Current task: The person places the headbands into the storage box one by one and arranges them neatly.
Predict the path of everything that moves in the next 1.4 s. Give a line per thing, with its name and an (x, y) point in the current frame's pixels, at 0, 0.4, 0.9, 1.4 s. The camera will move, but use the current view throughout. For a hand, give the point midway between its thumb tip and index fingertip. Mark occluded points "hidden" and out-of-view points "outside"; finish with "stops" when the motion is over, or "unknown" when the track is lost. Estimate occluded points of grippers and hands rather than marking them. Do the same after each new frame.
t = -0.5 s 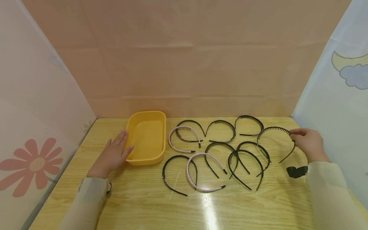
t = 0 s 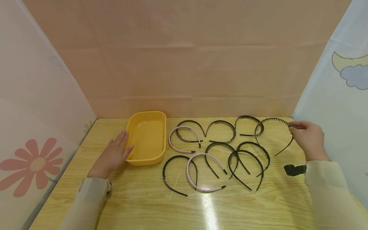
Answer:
dark brown toothed headband: (274, 134) (261, 128) (238, 124) (218, 122)
right hand: (295, 126) (282, 122) (260, 121) (239, 121)

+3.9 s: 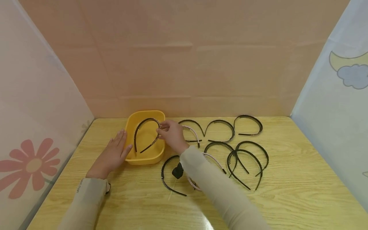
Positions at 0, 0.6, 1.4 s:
dark brown toothed headband: (147, 134) (145, 139) (146, 144)

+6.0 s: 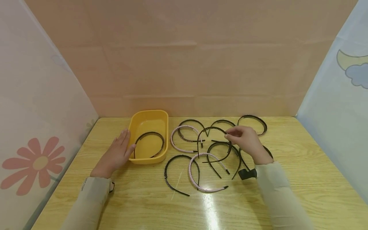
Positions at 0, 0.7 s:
black toothed headband: (214, 144) (192, 133)
right hand: (229, 135) (210, 125)

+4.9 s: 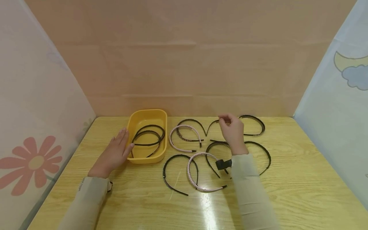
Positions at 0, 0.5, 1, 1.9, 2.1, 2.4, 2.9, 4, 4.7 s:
black headband with pink accents: (251, 125) (251, 125) (251, 125) (251, 125) (251, 125) (252, 126) (254, 124) (240, 117) (220, 115)

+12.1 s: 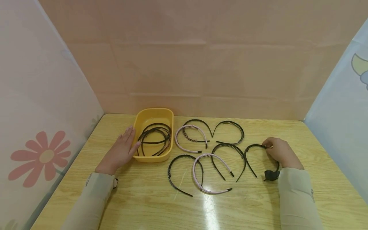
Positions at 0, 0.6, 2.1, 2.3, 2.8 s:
plain black headband: (262, 161) (264, 160) (247, 146) (242, 143) (231, 138)
right hand: (271, 149) (274, 148) (263, 137) (258, 135) (248, 130)

